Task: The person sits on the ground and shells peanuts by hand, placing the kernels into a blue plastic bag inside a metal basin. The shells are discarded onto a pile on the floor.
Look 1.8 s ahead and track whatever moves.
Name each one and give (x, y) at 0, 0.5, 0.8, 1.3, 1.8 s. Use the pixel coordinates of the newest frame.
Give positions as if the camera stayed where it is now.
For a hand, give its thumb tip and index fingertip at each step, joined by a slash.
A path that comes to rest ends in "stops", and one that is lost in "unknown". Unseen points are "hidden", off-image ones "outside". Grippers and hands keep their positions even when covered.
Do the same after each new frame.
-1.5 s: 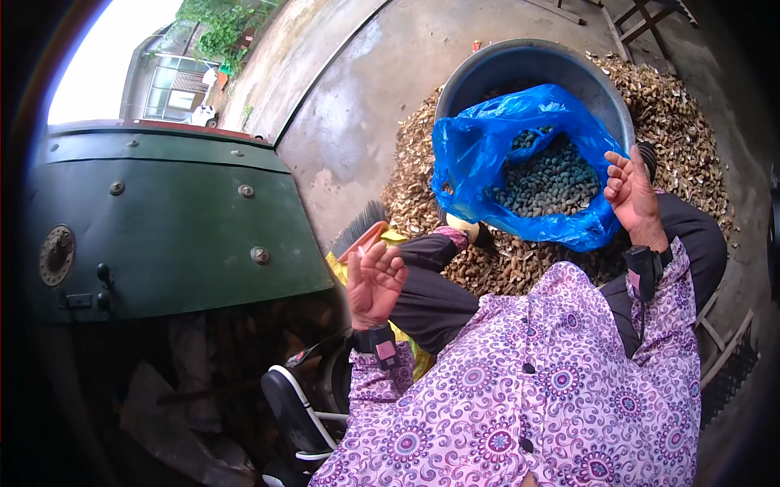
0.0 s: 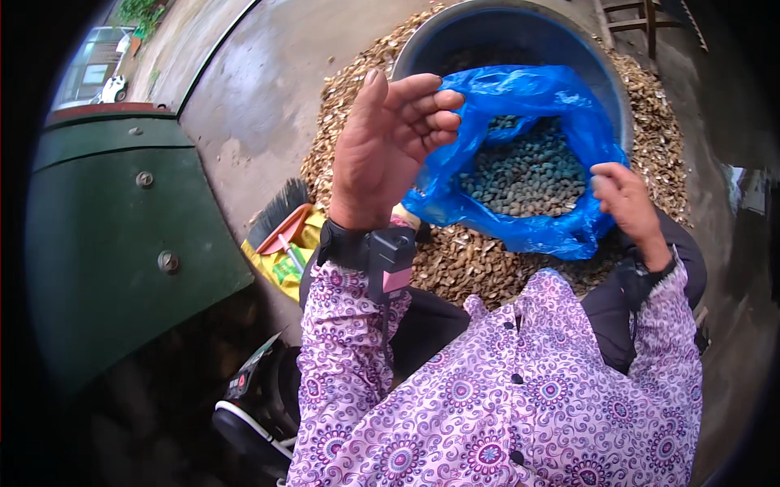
handful of peanuts: hidden hidden (528, 164) (531, 162) (551, 177)
left hand: (365, 73)/(437, 79) (323, 96)/(394, 88) (316, 95)/(380, 84) (323, 97)/(386, 88) (422, 84)/(472, 104)
right hand: (598, 176)/(593, 174) (526, 167)/(529, 144) (519, 173)/(524, 150) (519, 170)/(523, 149) (549, 182)/(546, 169)

